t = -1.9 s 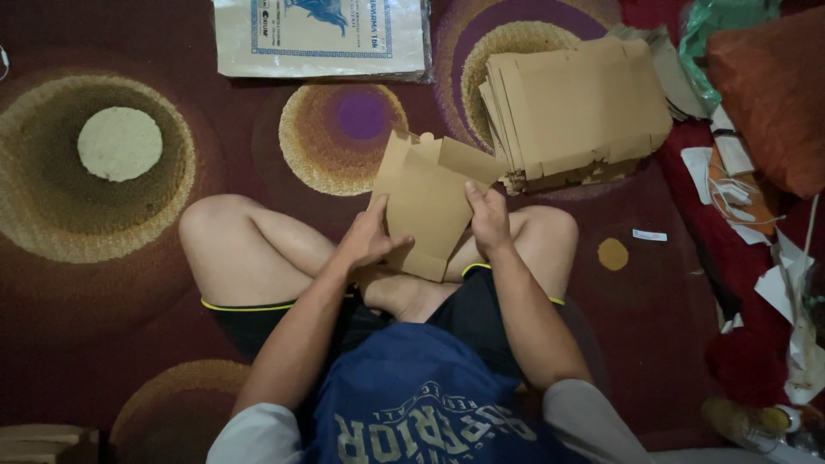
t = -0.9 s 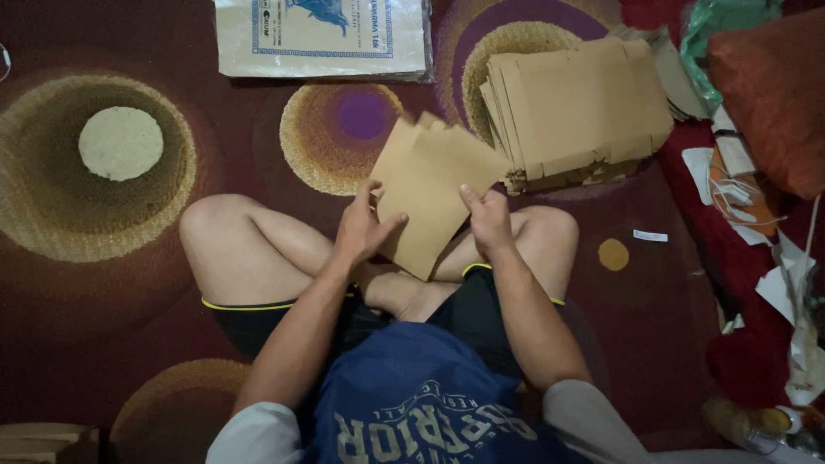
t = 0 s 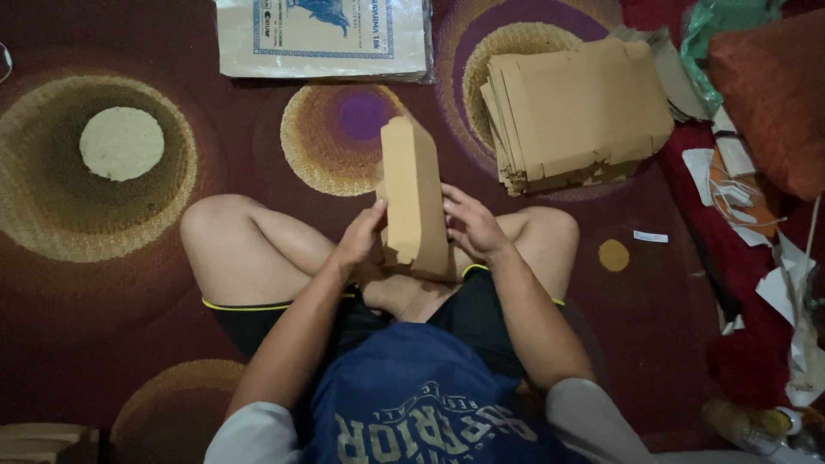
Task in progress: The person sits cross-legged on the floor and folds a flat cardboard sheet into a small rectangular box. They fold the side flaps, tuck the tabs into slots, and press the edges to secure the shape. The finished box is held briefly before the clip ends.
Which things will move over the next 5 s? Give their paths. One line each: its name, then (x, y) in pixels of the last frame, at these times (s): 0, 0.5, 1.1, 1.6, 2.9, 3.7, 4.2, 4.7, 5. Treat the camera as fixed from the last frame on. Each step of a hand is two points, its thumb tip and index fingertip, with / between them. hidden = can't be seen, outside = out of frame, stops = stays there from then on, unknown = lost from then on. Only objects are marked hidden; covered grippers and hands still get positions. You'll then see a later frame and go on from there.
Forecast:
brown cardboard box blank: (415, 196) (397, 190) (395, 198) (447, 155) (428, 170) (420, 182) (407, 192) (393, 206) (391, 194)
left hand: (389, 196)/(405, 206) (378, 188)/(411, 197) (378, 201)/(382, 199) (381, 203)/(383, 192) (355, 186)/(351, 162) (355, 190)/(359, 171) (378, 211)/(378, 183) (373, 216)/(374, 182) (373, 209)/(376, 174)
right hand: (443, 204)/(433, 185) (422, 211)/(428, 189) (423, 207)/(435, 198) (481, 178)/(489, 168) (453, 200)/(455, 183) (454, 210)/(451, 191) (437, 224)/(433, 210) (413, 214)/(408, 213) (430, 208)/(438, 190)

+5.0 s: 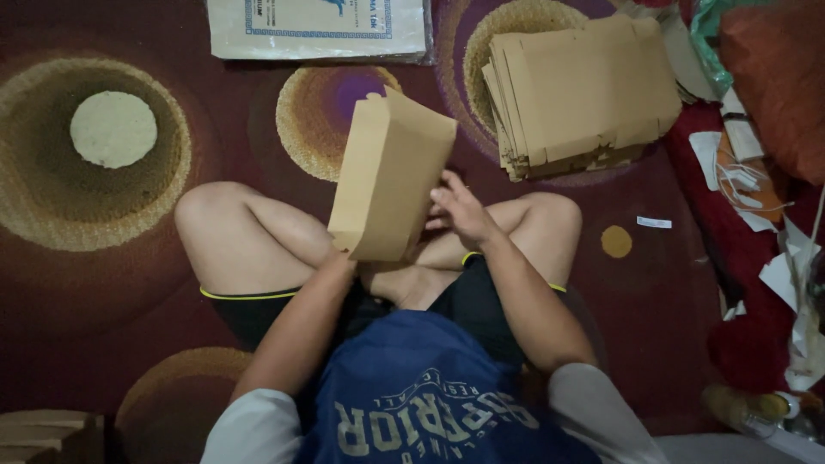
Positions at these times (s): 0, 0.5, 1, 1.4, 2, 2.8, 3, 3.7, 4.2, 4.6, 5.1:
brown cardboard box blank: (391, 177) (431, 180) (432, 173) (425, 133) (415, 138) (412, 147) (409, 148) (399, 151) stops
left hand: (372, 193)/(375, 156) (370, 189)/(374, 158) (360, 178)/(362, 153) (413, 208)/(408, 178) (406, 220)/(411, 212) (420, 238)/(420, 228) (426, 234)/(426, 211) (430, 242)/(422, 216) (413, 211)/(413, 207) (409, 209)/(410, 202) (428, 234)/(428, 224)
right hand: (431, 191)/(438, 173) (496, 164)/(471, 157) (482, 167)/(481, 167) (486, 175)/(472, 163) (488, 158)/(466, 151) (462, 178)/(459, 161) (455, 183)/(453, 163) (430, 195)/(427, 171) (438, 191)/(436, 182) (433, 198)/(437, 193) (440, 190)/(441, 189)

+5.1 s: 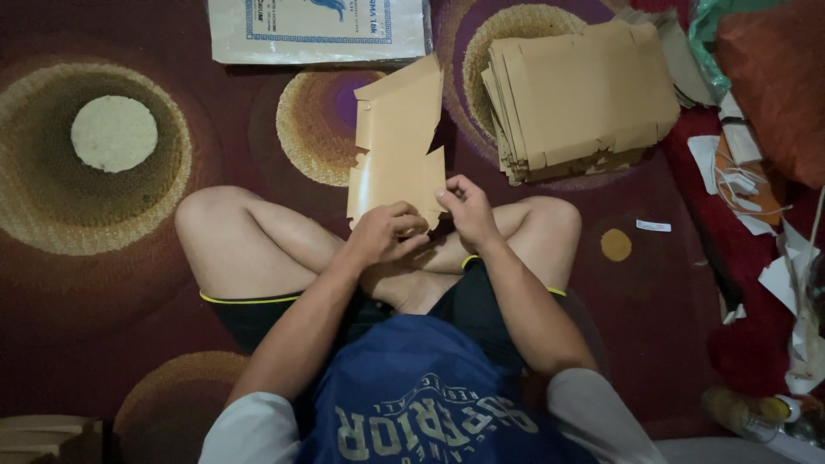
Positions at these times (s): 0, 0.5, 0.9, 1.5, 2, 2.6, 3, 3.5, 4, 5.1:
brown cardboard box blank: (397, 150) (373, 147) (378, 151) (378, 151) (368, 150) (367, 149) (367, 150) (379, 151) (367, 150) (396, 141)
left hand: (427, 236)/(426, 226) (406, 202)/(403, 201) (389, 195)/(390, 191) (388, 197)/(388, 185) (400, 205)/(395, 199) (402, 209)/(393, 202) (403, 209)/(396, 201) (407, 212)/(402, 208) (398, 203)/(390, 199) (409, 221)/(408, 215)
right hand: (439, 193)/(440, 191) (408, 227)/(408, 198) (412, 222)/(413, 213) (419, 227)/(412, 208) (412, 211)/(425, 211) (412, 213)/(424, 213) (412, 215)/(425, 213) (412, 218)/(432, 206) (411, 229)/(414, 201) (457, 175)/(457, 168)

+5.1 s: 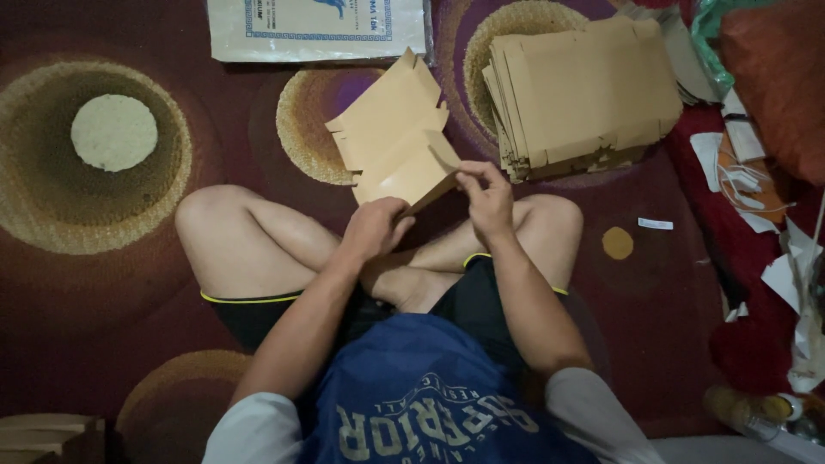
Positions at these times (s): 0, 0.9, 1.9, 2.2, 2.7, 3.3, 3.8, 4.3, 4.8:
brown cardboard box blank: (397, 139) (419, 140) (415, 159) (412, 161) (385, 183) (376, 192) (376, 192) (374, 196) (375, 201)
left hand: (410, 220)/(409, 213) (399, 214)/(398, 213) (411, 219)/(407, 205) (402, 211)/(402, 202) (412, 210)/(412, 204) (408, 210)/(410, 215) (410, 214)/(409, 222) (415, 222)/(422, 218) (415, 230)/(414, 236)
right hand: (458, 173)/(459, 166) (453, 193)/(485, 141) (417, 209)/(413, 200) (442, 203)/(436, 203) (453, 192)/(450, 202) (429, 214)/(442, 219) (430, 237)/(445, 227) (424, 228)/(437, 229) (430, 248)/(444, 242)

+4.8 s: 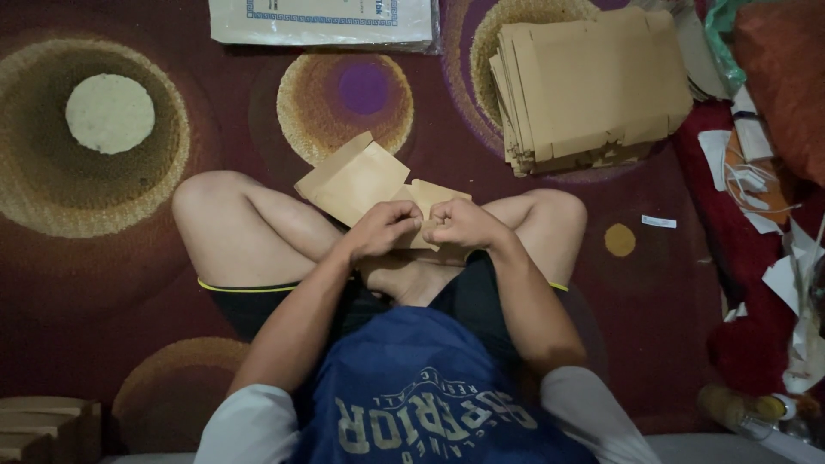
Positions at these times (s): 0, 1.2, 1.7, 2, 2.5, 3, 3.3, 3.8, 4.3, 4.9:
brown cardboard box blank: (380, 191) (377, 191) (377, 188) (377, 188) (381, 192) (379, 186) (378, 154) (381, 156) (389, 155) (380, 158)
left hand: (420, 222)/(419, 227) (420, 222)/(420, 226) (424, 228)/(425, 227) (424, 224)/(429, 223) (426, 235)/(429, 231) (422, 210)/(425, 206) (405, 192)/(399, 189) (423, 217)/(423, 207) (417, 206)/(413, 208) (391, 190)/(392, 192)
right hand: (434, 240)/(449, 234) (436, 243)/(448, 236) (434, 238)/(447, 232) (424, 235)/(451, 228) (419, 213)/(446, 221) (451, 185)/(456, 176) (430, 203)/(448, 175) (417, 224)/(427, 163) (416, 220)/(427, 161) (428, 210)/(418, 173)

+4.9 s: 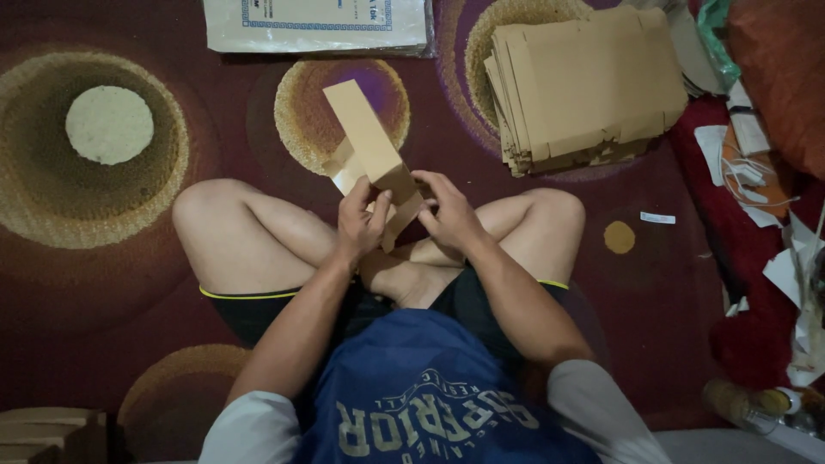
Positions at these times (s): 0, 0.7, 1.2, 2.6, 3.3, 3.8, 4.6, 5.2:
left hand: (385, 189)/(386, 191) (393, 192)/(389, 193) (394, 194)/(392, 193) (408, 191)/(388, 219) (411, 201)/(400, 187) (407, 201)/(401, 197) (410, 194)/(399, 202) (411, 193)/(382, 222)
right hand: (422, 208)/(411, 172) (421, 201)/(418, 175) (418, 203)/(419, 196) (422, 195)/(427, 182) (422, 195)/(431, 188) (423, 195)/(436, 180) (427, 189)/(438, 166) (420, 197)/(421, 168)

